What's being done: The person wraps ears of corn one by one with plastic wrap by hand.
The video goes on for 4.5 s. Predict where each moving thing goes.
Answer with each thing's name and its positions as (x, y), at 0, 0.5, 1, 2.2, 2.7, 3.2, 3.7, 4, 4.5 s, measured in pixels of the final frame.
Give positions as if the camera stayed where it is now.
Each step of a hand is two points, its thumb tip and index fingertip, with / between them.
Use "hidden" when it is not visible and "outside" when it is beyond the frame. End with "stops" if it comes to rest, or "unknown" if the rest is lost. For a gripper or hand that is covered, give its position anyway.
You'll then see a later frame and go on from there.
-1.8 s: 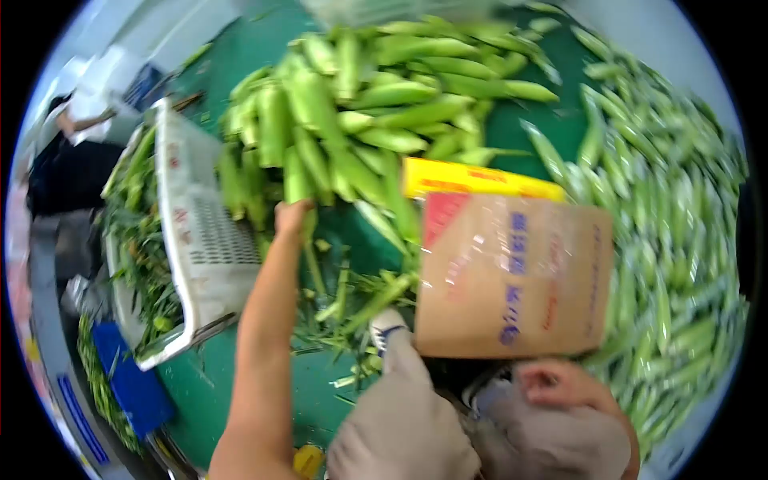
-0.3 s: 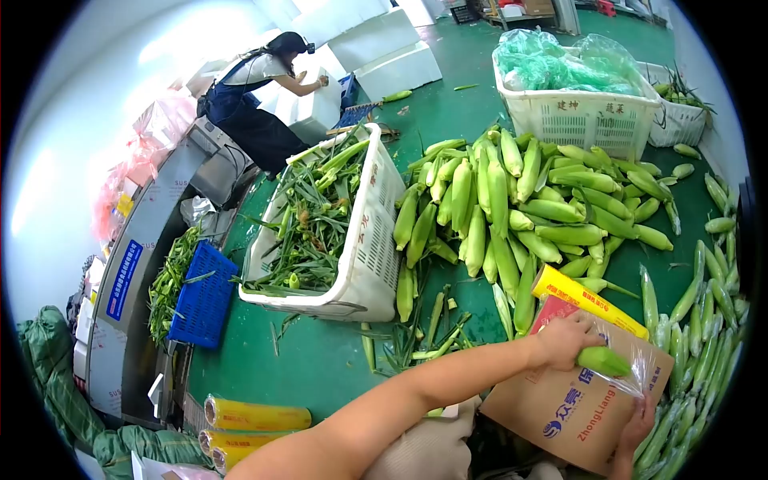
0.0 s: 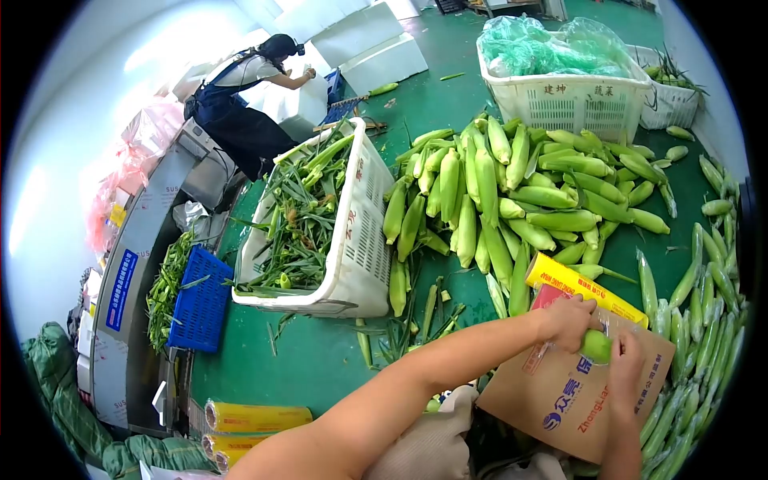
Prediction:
ear of corn: (594, 344) (577, 327) (571, 343) (555, 363) (569, 358) (567, 367) (577, 367) (589, 350) (587, 379)
left hand: (571, 346)/(599, 326) (520, 361)/(527, 314) (510, 320)/(514, 321) (507, 347)/(518, 338) (552, 373)/(566, 336) (568, 352)/(556, 344) (588, 347)/(594, 324) (593, 341)/(595, 329) (568, 375)/(582, 361)
right hand: (617, 341)/(624, 331) (595, 356)/(606, 325) (579, 376)/(600, 344) (563, 396)/(583, 365) (574, 383)/(590, 347) (570, 392)/(591, 367) (567, 393)/(591, 358) (582, 370)/(603, 332) (610, 340)/(609, 323)

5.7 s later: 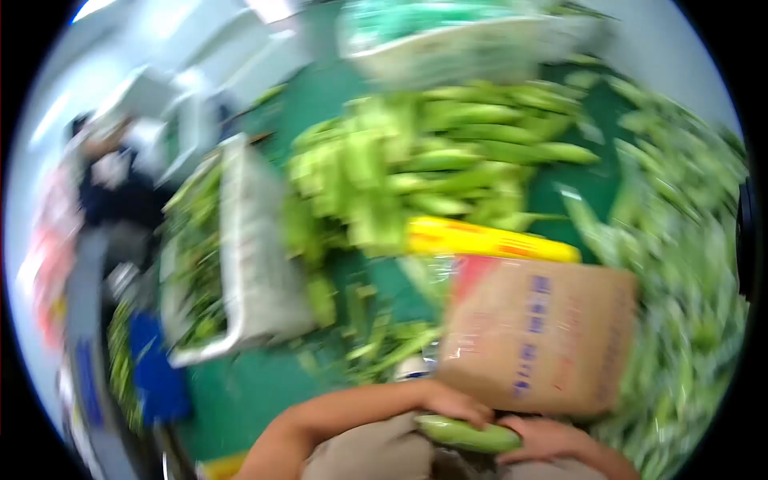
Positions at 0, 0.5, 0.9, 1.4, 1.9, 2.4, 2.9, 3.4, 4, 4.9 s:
ear of corn: (468, 433) (446, 388) (526, 362) hidden hidden hidden hidden hidden hidden hidden
ear of corn: (375, 166) (375, 166) (375, 166) (375, 166) (369, 167) (511, 316) (529, 314) (522, 320) (522, 324) (531, 310)
left hand: (479, 433)/(485, 433) (411, 339)/(428, 320) (509, 339)/(516, 317) (382, 240)/(375, 235) (385, 187)/(392, 195) (495, 337)/(504, 272) (503, 326)/(520, 293) (511, 339)/(524, 301) (452, 330)/(453, 317) (522, 332)/(540, 314)
right hand: (496, 466)/(497, 426) (466, 433)/(461, 394) (517, 415)/(513, 406) (648, 335)/(657, 311) (520, 410)/(517, 395) (548, 388)/(555, 374) (570, 362)/(575, 333) (534, 338)/(539, 309) (541, 353)/(553, 314) (542, 324)/(546, 290)

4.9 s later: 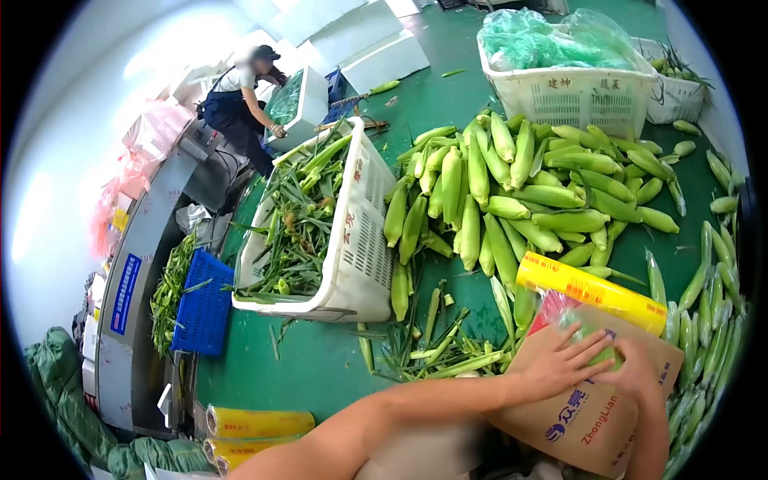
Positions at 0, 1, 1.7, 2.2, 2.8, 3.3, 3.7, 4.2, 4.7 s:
ear of corn: (596, 353) (503, 470) (534, 438) (609, 390) hidden hidden hidden hidden hidden
ear of corn: (469, 232) (469, 232) (469, 232) (469, 232) (463, 228) (599, 319) (599, 350) (589, 331) (584, 357)
left hand: (582, 371)/(603, 358) (470, 476)/(484, 472) (522, 395)/(537, 391) (612, 344)/(612, 337) (468, 248)/(451, 245) (563, 340)/(586, 300) (574, 361)/(604, 331) (525, 349)/(531, 331) (566, 363)/(569, 336)
right hand: (597, 371)/(610, 340) (572, 370)/(578, 334) (512, 465)/(522, 435) (588, 430)/(595, 406) (634, 413)/(654, 387) (620, 376)/(621, 359) (616, 371)/(627, 354) (592, 361)/(618, 334) (579, 380)/(607, 338)

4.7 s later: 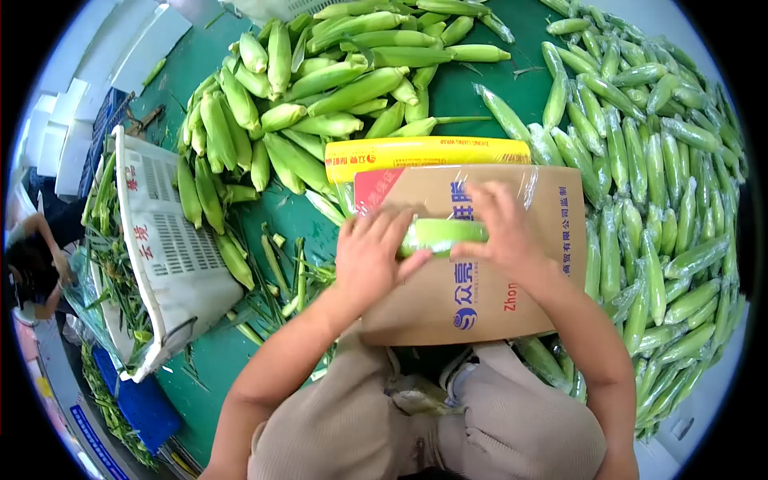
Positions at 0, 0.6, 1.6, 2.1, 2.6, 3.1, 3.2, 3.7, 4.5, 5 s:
ear of corn: (442, 236) (453, 234) (435, 394) (406, 405) (622, 381) hidden hidden hidden hidden hidden
ear of corn: (298, 162) (298, 162) (298, 162) hidden hidden hidden hidden (288, 167) (384, 184) (485, 213)
left hand: (425, 251)/(409, 218) (428, 241)/(450, 206) (401, 402)/(434, 365) (271, 293)/(299, 286) (540, 404)/(583, 389) (414, 359)/(415, 331) (397, 323)/(392, 306) (317, 182)/(310, 181) (358, 239)/(353, 182) (443, 229)/(457, 192)
right hand: (455, 263)/(465, 198) (463, 250)/(464, 226) (440, 386)/(430, 342) (432, 425)/(423, 367) (614, 351)/(596, 348) (724, 301)/(723, 290) (691, 273)/(689, 261) (493, 391)/(480, 365) (531, 249)/(524, 217) (544, 230)/(542, 213)

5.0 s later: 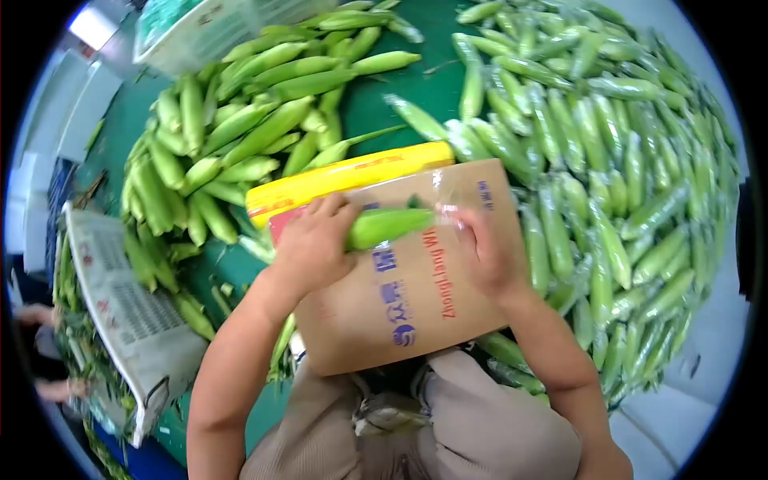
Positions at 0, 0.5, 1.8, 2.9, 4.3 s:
ear of corn: (378, 227) (342, 226) (353, 222) (353, 230) (359, 401)
left hand: (352, 249)/(357, 209) (306, 299)/(271, 250) (345, 220)/(328, 178) (342, 254)/(340, 199) (364, 415)/(385, 386)
right hand: (454, 228)/(447, 212) (381, 247)/(377, 207) (373, 263)/(356, 206) (364, 258)/(355, 209) (386, 351)/(364, 320)

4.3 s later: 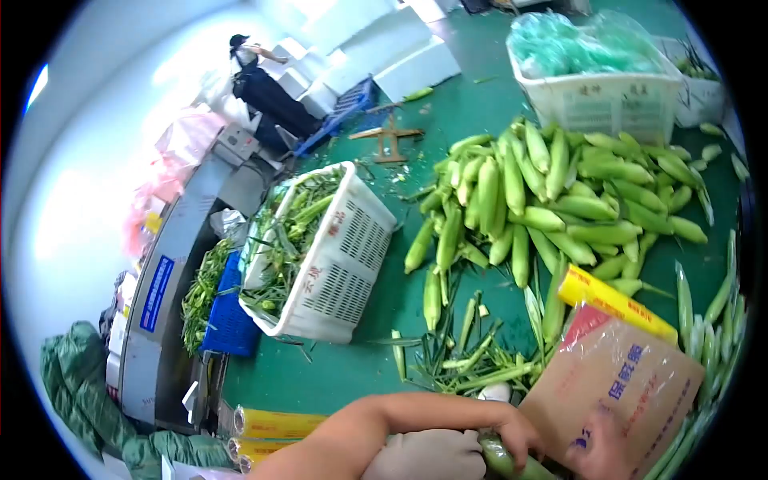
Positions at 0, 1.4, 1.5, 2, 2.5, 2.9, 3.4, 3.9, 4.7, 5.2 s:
ear of corn: (520, 254) (520, 254) (520, 254) (524, 240) (525, 290) (558, 295) (646, 345) (643, 347) (634, 341) (626, 325)
left hand: (512, 472)/(535, 465) (566, 298)/(566, 299) (531, 281)/(530, 280) (534, 266)/(525, 255) (513, 303)/(526, 307) (541, 320)/(558, 314) (618, 356)/(640, 323) (619, 356)/(639, 330) (623, 354)/(639, 321) (562, 329)/(568, 316)

